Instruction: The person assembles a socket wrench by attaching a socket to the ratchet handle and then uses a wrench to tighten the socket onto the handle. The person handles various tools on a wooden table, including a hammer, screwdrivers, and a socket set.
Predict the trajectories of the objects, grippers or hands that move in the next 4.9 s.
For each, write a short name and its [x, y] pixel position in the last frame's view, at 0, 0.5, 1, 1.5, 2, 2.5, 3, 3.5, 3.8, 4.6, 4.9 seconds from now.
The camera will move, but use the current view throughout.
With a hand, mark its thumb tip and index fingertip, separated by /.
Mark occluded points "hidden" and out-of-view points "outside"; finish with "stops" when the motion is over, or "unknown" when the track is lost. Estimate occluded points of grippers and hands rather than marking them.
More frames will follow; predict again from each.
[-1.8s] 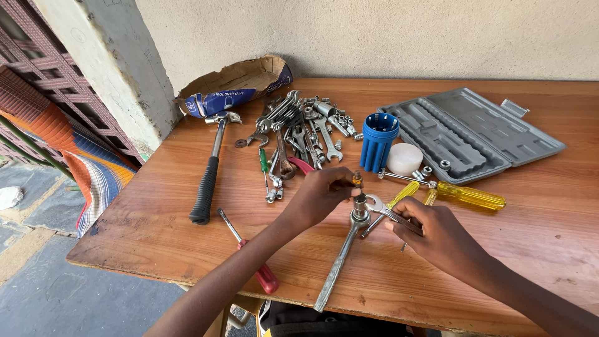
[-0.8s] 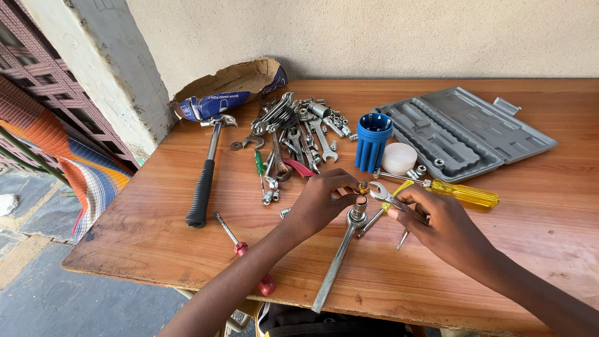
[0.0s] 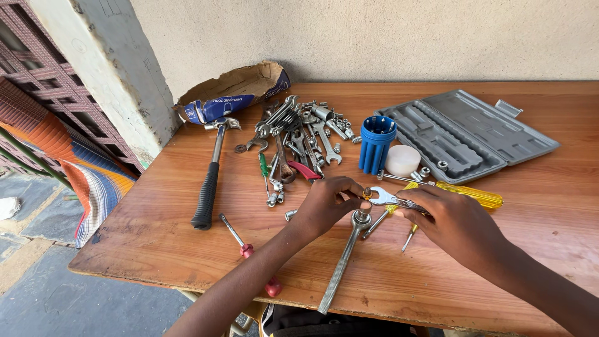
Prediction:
silver open-end wrench: [398, 201] [392, 198] [391, 197] [391, 196] [390, 195] [391, 195] [391, 195] [390, 195] [390, 195] [384, 201] [384, 199]
ratchet handle with socket: [343, 258] [343, 258] [343, 258] [343, 258] [347, 250] [338, 253] [326, 246] [319, 241] [319, 240] [316, 232] [315, 231]
left hand: [361, 203]/[363, 195] [361, 203]/[361, 198] [363, 202]/[359, 196] [371, 210]/[356, 193] [364, 322]/[332, 269] [314, 292]/[315, 264] [293, 281]/[300, 260] [278, 273]/[290, 254] [279, 269]/[289, 252] [274, 259]/[285, 240] [277, 256]/[288, 240]
right hand: [399, 216]/[400, 195] [396, 214]/[394, 191] [395, 211]/[391, 186] [393, 210]/[394, 191] [390, 208]/[393, 190] [390, 209]/[393, 190] [390, 209]/[392, 188] [393, 211]/[391, 189] [393, 211]/[392, 190] [396, 214]/[389, 194] [395, 213]/[388, 194]

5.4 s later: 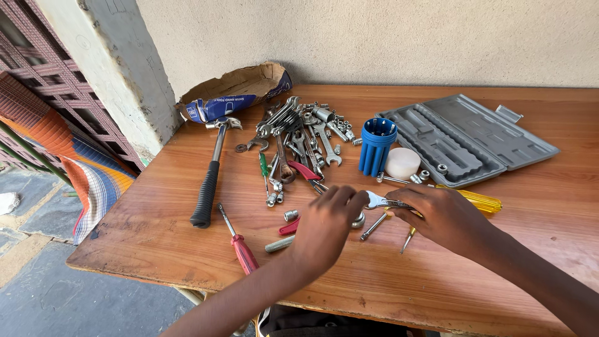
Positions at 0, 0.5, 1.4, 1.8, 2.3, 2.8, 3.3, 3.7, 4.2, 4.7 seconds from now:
silver open-end wrench: [387, 202] [391, 202] [385, 199] [384, 198] [384, 189] [371, 187] [369, 183] [363, 181] [364, 186] [368, 184]
small brass bolt: [371, 193] [375, 196] [359, 194] [360, 193] [358, 195] stops
left hand: [348, 212]/[361, 198] [362, 199]/[373, 187] [361, 191]/[363, 183] [359, 192]/[367, 183] [356, 193]/[367, 187] [360, 194]/[368, 185] [359, 196]/[368, 189] [357, 197]/[364, 188] [358, 196]/[355, 187] [360, 197]/[357, 188]
right hand: [393, 217]/[389, 199] [392, 214]/[392, 198] [385, 212]/[387, 194] [387, 213]/[385, 195] [390, 196]/[381, 184] [379, 175]/[365, 171] [376, 177]/[362, 172] [376, 177]/[358, 171] [377, 182]/[359, 176] [384, 182]/[360, 176]

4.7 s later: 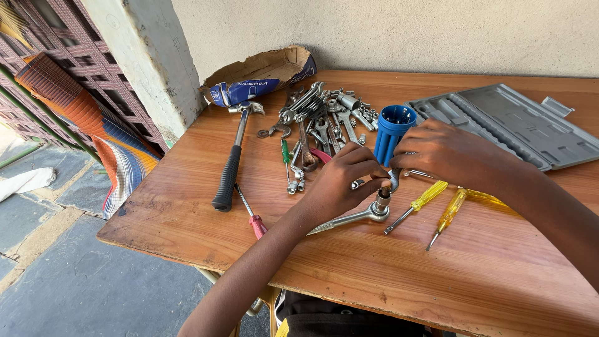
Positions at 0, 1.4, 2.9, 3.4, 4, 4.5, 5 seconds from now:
silver open-end wrench: [395, 174] [397, 175] [413, 176] [410, 177] [414, 202] stops
right hand: [413, 172]/[387, 165] [413, 170]/[391, 166] [421, 186]/[413, 172] [417, 191]/[407, 175] [415, 216]/[404, 190] [415, 220]/[408, 192] [418, 217]/[411, 189]

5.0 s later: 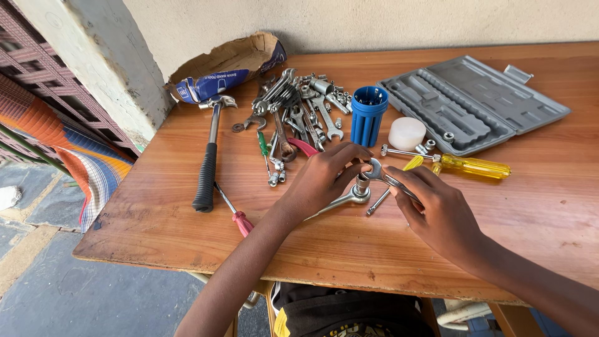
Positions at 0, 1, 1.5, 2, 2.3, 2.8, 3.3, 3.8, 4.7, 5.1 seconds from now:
ratchet handle with socket: [333, 204] [333, 204] [332, 208] [338, 216] [344, 223] [361, 233] [388, 235] [404, 225] [407, 223] [407, 216]
small brass bolt: [366, 169] [378, 169] stops
yellow-handled nut driver: [391, 189] [391, 189] [391, 189] [391, 189] [391, 189] [391, 189] [391, 189] [424, 159] [411, 158] [408, 155]
left hand: [366, 170]/[366, 158] [327, 184]/[321, 177] [299, 226]/[301, 215] [316, 236]/[310, 233] [330, 251]/[323, 245] [370, 276]/[345, 261] [401, 275]/[378, 264] [405, 265]/[402, 249] [430, 286]/[424, 252] [443, 296]/[429, 251]

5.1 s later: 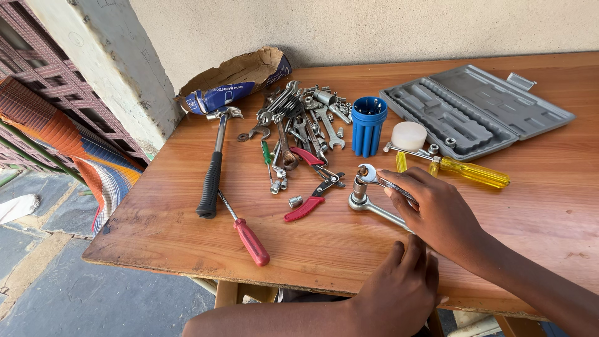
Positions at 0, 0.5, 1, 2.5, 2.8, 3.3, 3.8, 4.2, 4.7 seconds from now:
silver open-end wrench: [387, 183] [387, 184] [386, 185] [372, 200] [374, 205] [374, 216] [386, 218] [390, 219] [390, 221]
ratchet handle with socket: [398, 221] [386, 207] [382, 203] [366, 214] [365, 218] [371, 220] [389, 211] [393, 212] [400, 207]
yellow-handled nut driver: [401, 162] [390, 159] [389, 157] [395, 164] stops
left hand: [439, 303]/[424, 257] [437, 280]/[440, 249] [433, 259]/[423, 242] [356, 230]/[340, 205] [355, 231]/[336, 198] [365, 248]/[339, 218] [378, 250]/[353, 224] [374, 259]/[352, 205] [353, 251]/[375, 217]
right hand: [389, 197]/[380, 173] [390, 196]/[380, 172] [390, 197]/[380, 173] [381, 215]/[367, 190] [381, 218]/[369, 194] [378, 228]/[366, 204] [392, 233]/[379, 203] stops

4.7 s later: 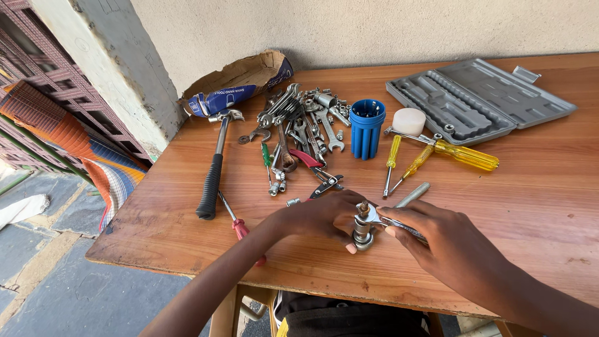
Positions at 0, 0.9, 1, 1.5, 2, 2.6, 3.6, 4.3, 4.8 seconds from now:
ratchet handle with socket: [398, 207] [396, 207] [396, 207] [389, 209] [392, 208] [388, 205] [362, 231] [358, 203] [360, 198]
yellow-handled nut driver: [391, 164] [391, 164] [391, 164] [391, 164] [391, 164] [391, 164] [379, 158] stops
slim yellow tester screwdriver: [417, 164] [417, 164] [417, 164] [417, 164] [417, 164] [417, 164] [398, 166] stops
left hand: [351, 251]/[373, 217] [360, 235]/[364, 214] [361, 237]/[363, 213] [359, 241]/[362, 215] [347, 250]/[375, 220] [335, 248]/[381, 223] [347, 263]/[373, 220] [343, 257]/[349, 195] [376, 279]/[352, 204]

